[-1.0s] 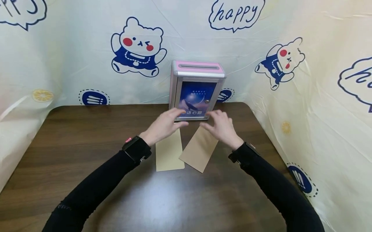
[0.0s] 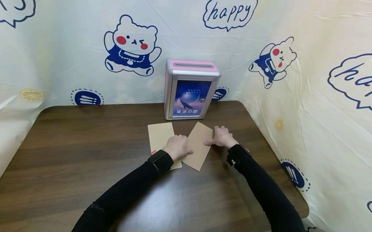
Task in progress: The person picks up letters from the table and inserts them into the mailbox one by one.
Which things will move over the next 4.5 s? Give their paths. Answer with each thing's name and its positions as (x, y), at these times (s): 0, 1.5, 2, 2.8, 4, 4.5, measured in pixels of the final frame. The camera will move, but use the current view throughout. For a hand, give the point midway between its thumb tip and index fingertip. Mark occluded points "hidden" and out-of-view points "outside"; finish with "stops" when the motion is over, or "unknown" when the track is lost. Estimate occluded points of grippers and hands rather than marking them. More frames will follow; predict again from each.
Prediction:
brown envelope: (196, 146) (201, 131) (194, 128) (198, 82) (201, 46) (202, 37)
left hand: (187, 151) (188, 142) (185, 129) (186, 73) (192, 58) (191, 54)
right hand: (209, 137) (212, 123) (210, 131) (217, 87) (214, 34) (213, 23)

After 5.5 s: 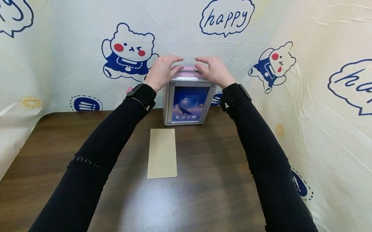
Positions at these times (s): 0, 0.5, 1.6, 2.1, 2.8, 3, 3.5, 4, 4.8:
pale tan envelope: (162, 153) (162, 153) (162, 153) (162, 153) (161, 155) (161, 156) (158, 158) (166, 156) (187, 103)
left hand: (182, 61) (172, 68) (146, 149) (150, 161) (148, 160) (149, 161) (148, 161) (153, 152) (171, 98)
right hand: (194, 60) (189, 69) (152, 132) (159, 138) (163, 140) (165, 140) (165, 143) (171, 141) (202, 94)

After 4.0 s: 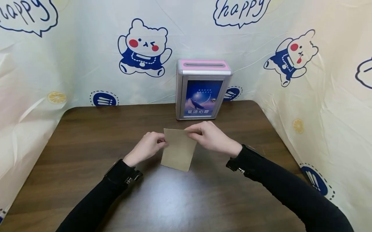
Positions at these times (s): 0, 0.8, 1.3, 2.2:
pale tan envelope: (180, 149) (201, 95) (212, 54) (209, 46)
left hand: (166, 146) (184, 92) (192, 55) (193, 49)
right hand: (184, 135) (215, 86) (229, 40) (222, 28)

